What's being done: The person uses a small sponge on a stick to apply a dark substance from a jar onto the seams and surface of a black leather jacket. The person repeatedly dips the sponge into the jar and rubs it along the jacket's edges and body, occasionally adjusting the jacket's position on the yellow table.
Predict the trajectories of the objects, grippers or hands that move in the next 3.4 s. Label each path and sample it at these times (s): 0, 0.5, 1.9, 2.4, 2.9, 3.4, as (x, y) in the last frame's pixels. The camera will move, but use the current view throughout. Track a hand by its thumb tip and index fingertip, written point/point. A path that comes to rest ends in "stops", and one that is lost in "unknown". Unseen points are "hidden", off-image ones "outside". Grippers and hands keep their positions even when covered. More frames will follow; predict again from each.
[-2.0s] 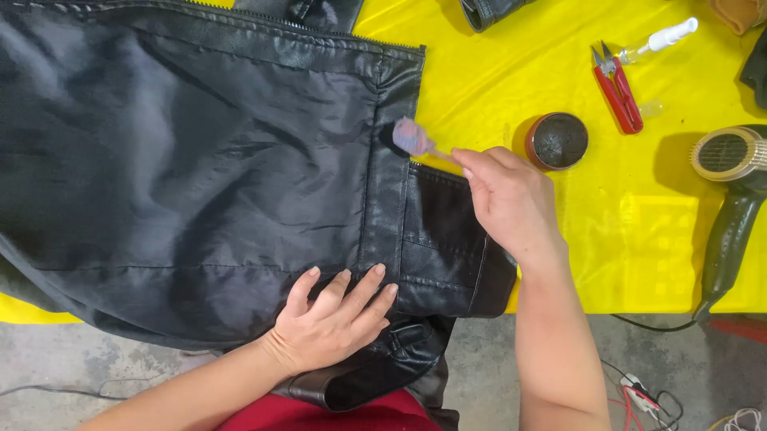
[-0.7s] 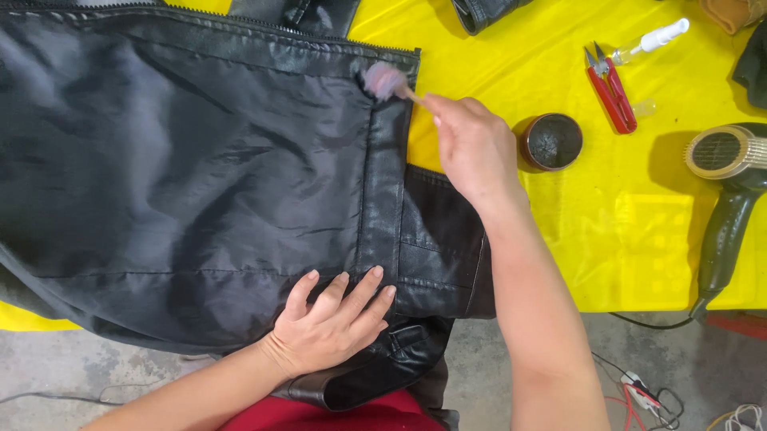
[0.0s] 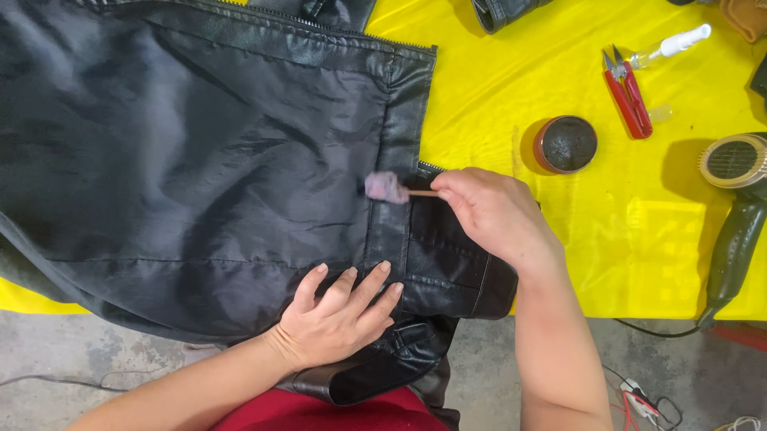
sponge on a wooden stick: (398, 190) (400, 174) (560, 108) (572, 153) (500, 198) (386, 240)
left hand: (391, 313)/(393, 287) (390, 312)/(393, 287) (384, 321)/(391, 292) (385, 317)/(393, 289) (385, 315)/(390, 292) (375, 324)/(381, 299)
right hand: (443, 193)/(436, 185) (441, 192)/(434, 182) (585, 160)/(581, 142) (606, 189)/(593, 173) (531, 229)/(523, 212) (428, 248)/(418, 234)

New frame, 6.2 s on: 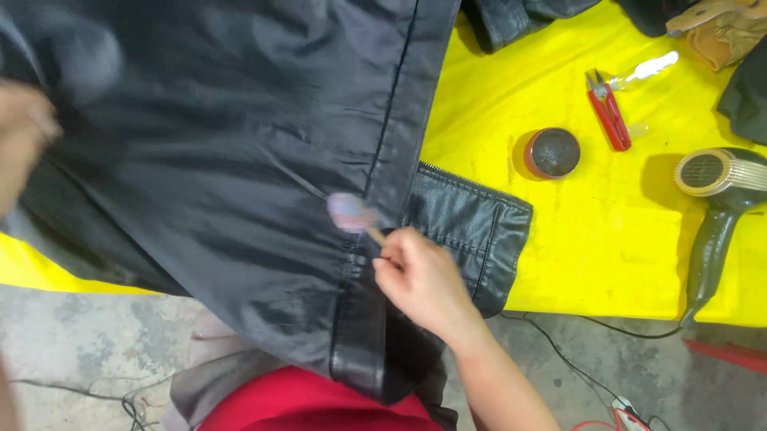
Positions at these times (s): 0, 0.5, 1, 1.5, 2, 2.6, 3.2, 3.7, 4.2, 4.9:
sponge on a wooden stick: (362, 223) (329, 252) (368, 146) (482, 130) (571, 163) (569, 162) (424, 189) (425, 149) (434, 117) (441, 74)
left hand: (42, 117)/(50, 114) (425, 106)/(443, 75) (421, 60)/(430, 12) (407, 74)/(423, 30) (362, 155)/(377, 114) (363, 157)/(384, 127) (384, 300)/(399, 245) stops
right hand: (380, 264)/(390, 254) (370, 238)/(359, 200) (410, 144)/(395, 110) (507, 136)/(501, 121) (606, 203)/(599, 184) (601, 201)/(595, 183) (470, 209)/(467, 200) (470, 171)/(464, 157) (477, 135)/(470, 123) (482, 89)/(487, 99)

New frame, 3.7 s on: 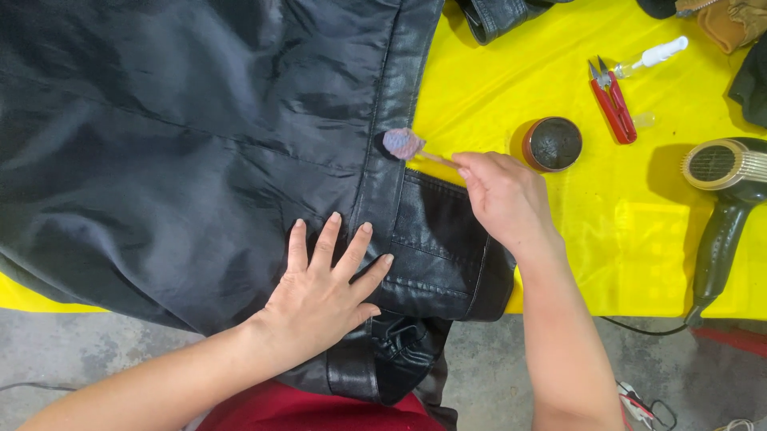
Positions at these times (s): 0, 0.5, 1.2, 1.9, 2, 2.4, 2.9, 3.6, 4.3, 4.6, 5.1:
sponge on a wooden stick: (416, 150) (424, 115) (432, 68) (401, 151) (399, 141) (399, 93) (413, 63) (420, 34) (412, 48) (414, 42) (394, 171)
left hand: (377, 312)/(390, 257) (377, 312)/(390, 257) (377, 315)/(390, 259) (380, 314)/(392, 258) (380, 313)/(392, 258) (380, 313)/(391, 257) (380, 314)/(392, 258) (377, 99)/(378, 48) (378, 100)/(376, 47) (380, 101)/(378, 47) (367, 262)/(374, 202)
right hand: (464, 172)/(458, 158) (471, 134)/(463, 122) (475, 83)/(481, 94) (446, 156)/(436, 150) (444, 145)/(440, 143) (442, 105)/(445, 106) (447, 88)/(455, 105) (426, 86)/(423, 75) (451, 61)/(454, 59) (453, 65)/(451, 54) (440, 178)/(430, 171)

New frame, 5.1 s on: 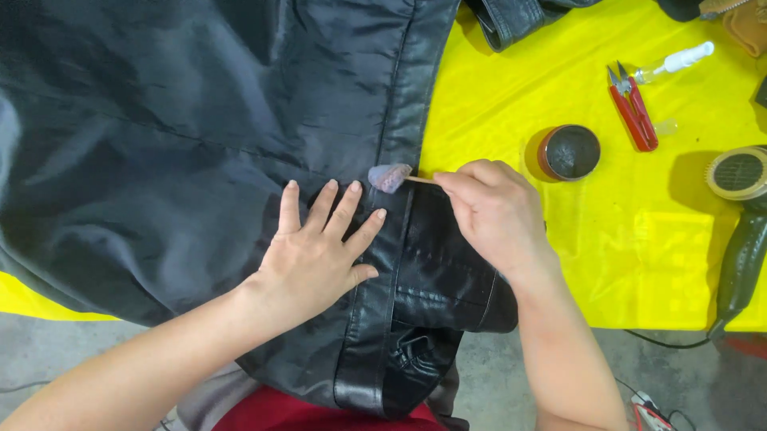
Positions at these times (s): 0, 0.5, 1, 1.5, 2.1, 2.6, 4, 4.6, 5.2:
sponge on a wooden stick: (401, 178) (399, 154) (404, 124) (420, 72) (422, 113) (413, 109) (439, 22) (395, 57) (594, 157)
left hand: (374, 270)/(382, 210) (375, 268)/(382, 211) (375, 269)/(381, 211) (376, 269)/(381, 211) (375, 147)/(380, 108) (357, 135)/(359, 84) (384, 64)/(385, 13) (385, 69)/(375, 5) (380, 283)/(381, 225)
right hand: (449, 187)/(438, 179) (445, 158)/(437, 154) (447, 132)/(437, 126) (459, 82)/(453, 76) (469, 126)/(460, 121) (454, 117)/(447, 112) (422, 84)/(429, 39) (399, 105)/(425, 37) (638, 199)/(630, 180)

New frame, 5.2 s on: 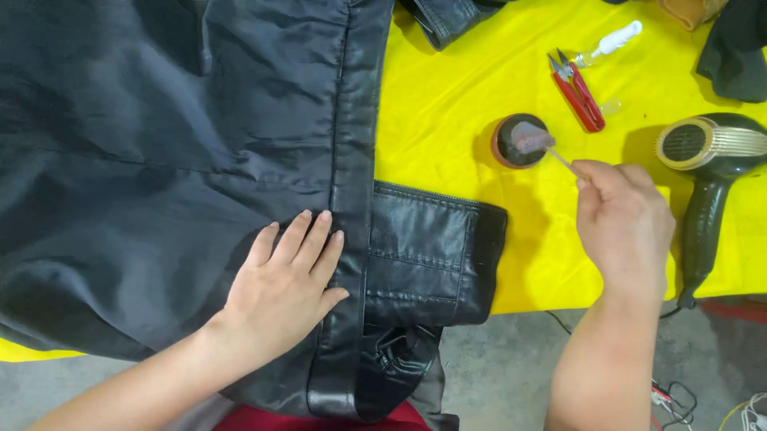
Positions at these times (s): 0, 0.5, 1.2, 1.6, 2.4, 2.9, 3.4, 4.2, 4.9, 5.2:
sponge on a wooden stick: (542, 146) (537, 142) (386, 171) (380, 185) (389, 121) (397, 90) (386, 93) (392, 47) (371, 81) (374, 83)
right hand: (587, 182)/(578, 165) (576, 181)/(570, 160) (435, 188)/(423, 174) (428, 187)/(417, 183) (438, 136)/(429, 126) (444, 114)/(438, 105) (432, 107)/(427, 100) (440, 75)/(432, 63) (421, 101)/(414, 94) (423, 104)/(415, 97)

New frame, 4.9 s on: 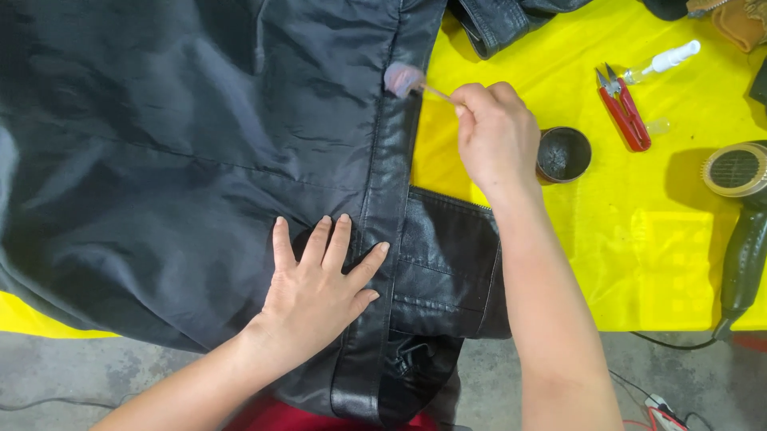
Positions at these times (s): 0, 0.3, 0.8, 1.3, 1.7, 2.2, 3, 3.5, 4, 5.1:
sponge on a wooden stick: (415, 85) (417, 86) (408, 109) (408, 142) (389, 188) (382, 198) (574, 159) (555, 169) (396, 223) (367, 382)
black leather jacket: (248, 193) (248, 193) (248, 193) (248, 193) (248, 193) (248, 193) (248, 193) (248, 193) (248, 193) (227, 193)
left hand: (374, 292)/(383, 244) (374, 292)/(383, 243) (374, 292)/(383, 243) (374, 290)/(383, 241) (375, 289)/(384, 242) (375, 287)/(383, 241) (377, 284)/(386, 241) (389, 330)/(385, 271) (379, 335)/(384, 283) (47, 257)/(40, 288)
right hand: (463, 107)/(457, 100) (465, 111)/(458, 103) (458, 130)/(453, 124) (462, 156)/(452, 149) (440, 184)/(429, 181) (432, 195)/(422, 193) (618, 204)/(612, 184) (598, 205)/(593, 195) (441, 228)/(433, 223) (378, 402)/(379, 397)

